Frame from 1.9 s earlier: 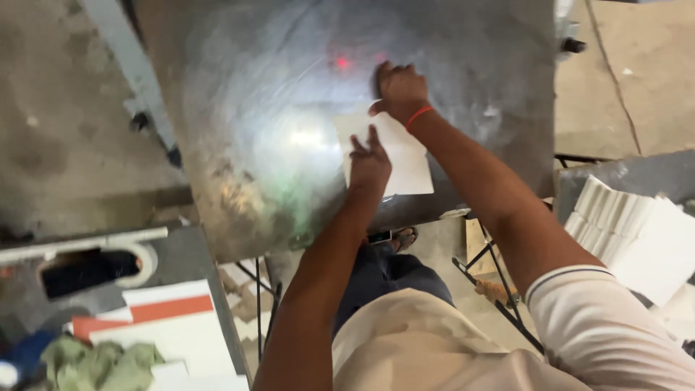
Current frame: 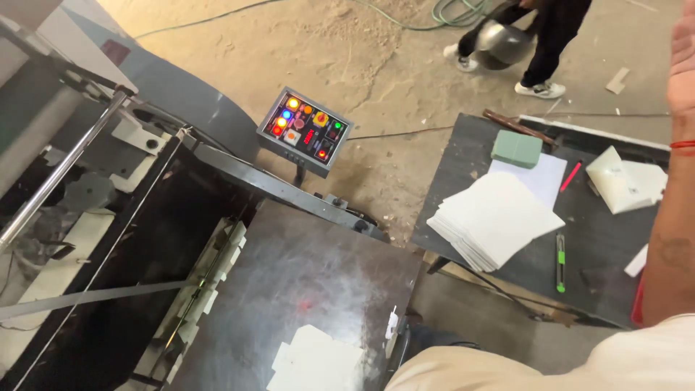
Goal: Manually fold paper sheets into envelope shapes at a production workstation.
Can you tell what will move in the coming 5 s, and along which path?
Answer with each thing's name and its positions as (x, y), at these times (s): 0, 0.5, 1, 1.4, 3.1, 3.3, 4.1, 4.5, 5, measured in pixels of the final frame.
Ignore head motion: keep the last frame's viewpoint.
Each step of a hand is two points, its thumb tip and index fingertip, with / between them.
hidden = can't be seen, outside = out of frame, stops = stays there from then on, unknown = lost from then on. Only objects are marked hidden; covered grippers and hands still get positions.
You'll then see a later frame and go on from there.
small white tape strip: hidden hidden hidden hidden hidden (129, 239) outside outside outside

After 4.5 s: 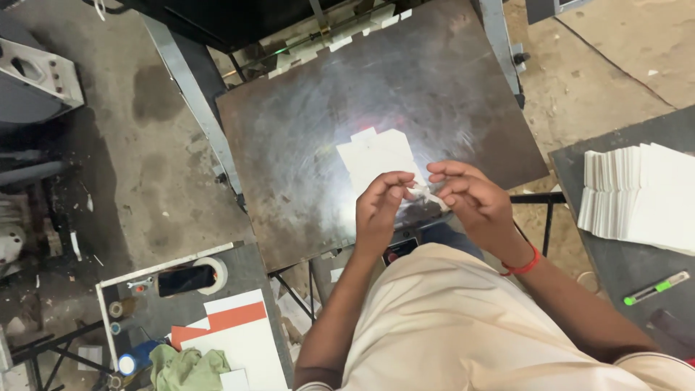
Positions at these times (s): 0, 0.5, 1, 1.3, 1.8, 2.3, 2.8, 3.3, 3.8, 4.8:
small white tape strip: (428, 194) (435, 200) (416, 207) (417, 201) (432, 213) (452, 227) (450, 219) (441, 212) (420, 213) (401, 210)
left hand: (397, 187)/(407, 178) (414, 200)/(424, 196) (412, 205)/(414, 203) (411, 209)/(413, 210) (405, 225)/(404, 227) unknown
right hand: (446, 197)/(440, 197) (448, 194)/(440, 199) (429, 209)/(429, 205) (425, 212)/(428, 206) (441, 212)/(439, 212) (459, 219)/(458, 222) (457, 212)/(456, 214) (448, 202)/(444, 205) (426, 206)/(421, 198) (407, 213)/(405, 210)

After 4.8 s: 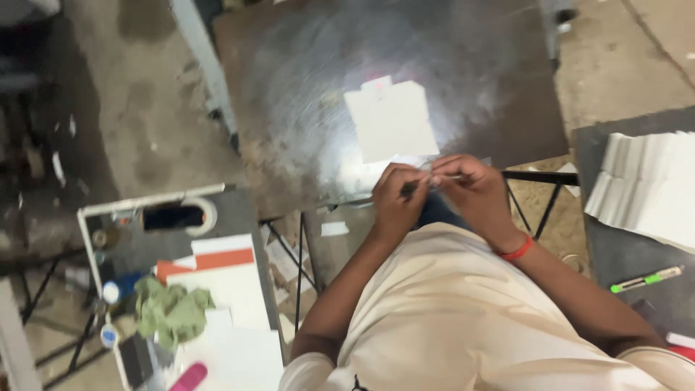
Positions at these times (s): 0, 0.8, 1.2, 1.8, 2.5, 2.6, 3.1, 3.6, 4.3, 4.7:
small white tape strip: (429, 176) (441, 160) (486, 157) (440, 150) (415, 188) (421, 190) (439, 200) (427, 197) (438, 197) (436, 198)
left hand: (427, 176)/(421, 174) (361, 145)/(359, 147) (334, 152)/(335, 152) (404, 165)/(404, 153) (408, 190)/(404, 185) (412, 195)/(411, 189) (428, 198)/(434, 180) (413, 198)/(416, 198) (425, 201)/(427, 192) (424, 197)/(428, 187)
right hand: (436, 181)/(434, 177) (448, 157)/(447, 158) (491, 151)/(491, 152) (452, 144)/(449, 147) (435, 178)/(420, 187) (439, 183)/(425, 189) (450, 202)/(445, 197) (436, 199)/(436, 196) (447, 197)/(447, 196) (450, 206)/(454, 201)

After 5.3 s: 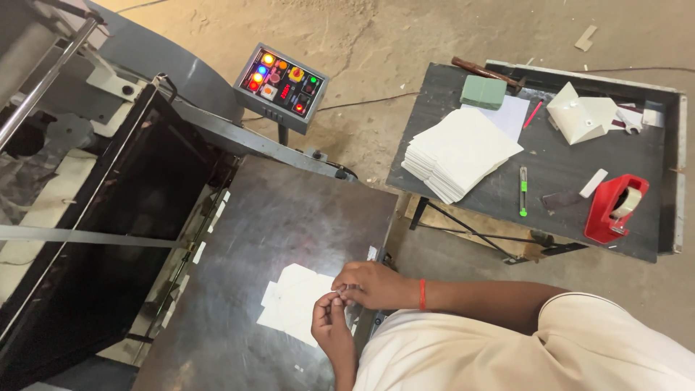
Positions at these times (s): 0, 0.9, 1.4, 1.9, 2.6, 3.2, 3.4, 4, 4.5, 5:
small white tape strip: (339, 293) (349, 298) (347, 296) (339, 301) (350, 287) (307, 254) (287, 244) (280, 245) (274, 247) (266, 245)
left hand: (337, 300)/(339, 294) (343, 299)/(343, 297) (342, 301)/(342, 299) (339, 306)/(333, 299) (342, 308)/(346, 303) (275, 272)/(274, 272) (265, 255)/(258, 256) (271, 257)/(258, 261) stops
right hand: (343, 294)/(338, 289) (358, 296)/(349, 296) (356, 300)/(348, 292) (353, 305)/(347, 297) (351, 285)/(351, 282) (306, 253)/(310, 252) (287, 239)/(291, 240) (270, 248)/(267, 246) (274, 241)/(274, 243) (266, 239)/(265, 240)

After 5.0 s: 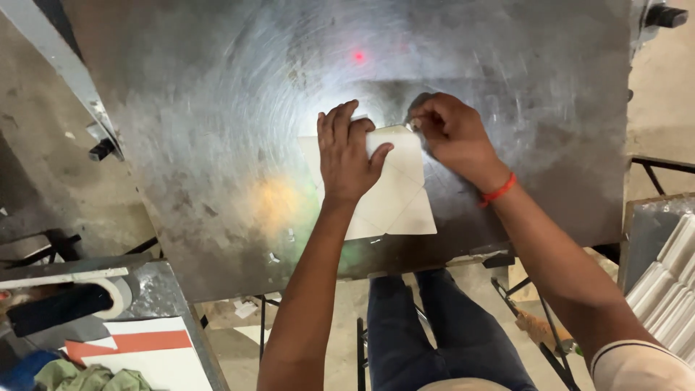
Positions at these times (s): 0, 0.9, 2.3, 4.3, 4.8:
small white tape strip: (412, 126) (375, 124) hidden hidden hidden
left hand: (392, 145)/(370, 128) (381, 146)/(358, 131) (381, 145)/(356, 130) (406, 179)/(362, 142) (400, 181)/(358, 146)
right hand: (423, 119)/(418, 116) (378, 121)/(381, 116) (385, 123)/(383, 124) unknown

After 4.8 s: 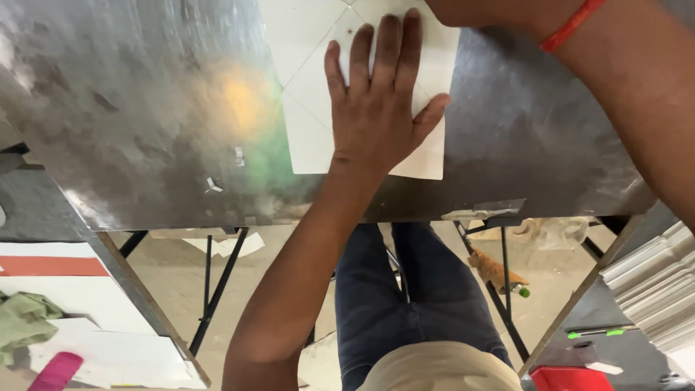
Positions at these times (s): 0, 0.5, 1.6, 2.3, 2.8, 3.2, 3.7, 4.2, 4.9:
small white tape strip: hidden hidden (446, 3) outside stops
small white tape piece: (239, 156) (239, 156) (239, 156) (239, 156) (298, 166) (348, 174) (365, 177) (353, 156) (358, 156)
left hand: (449, 90)/(410, 17) (447, 96)/(416, 17) (446, 98)/(426, 20) (456, 101)/(438, 41) (406, 296)/(403, 292) (331, 217)/(336, 213) (358, 180)/(354, 169) (345, 171)/(348, 153) (339, 165)/(340, 136)

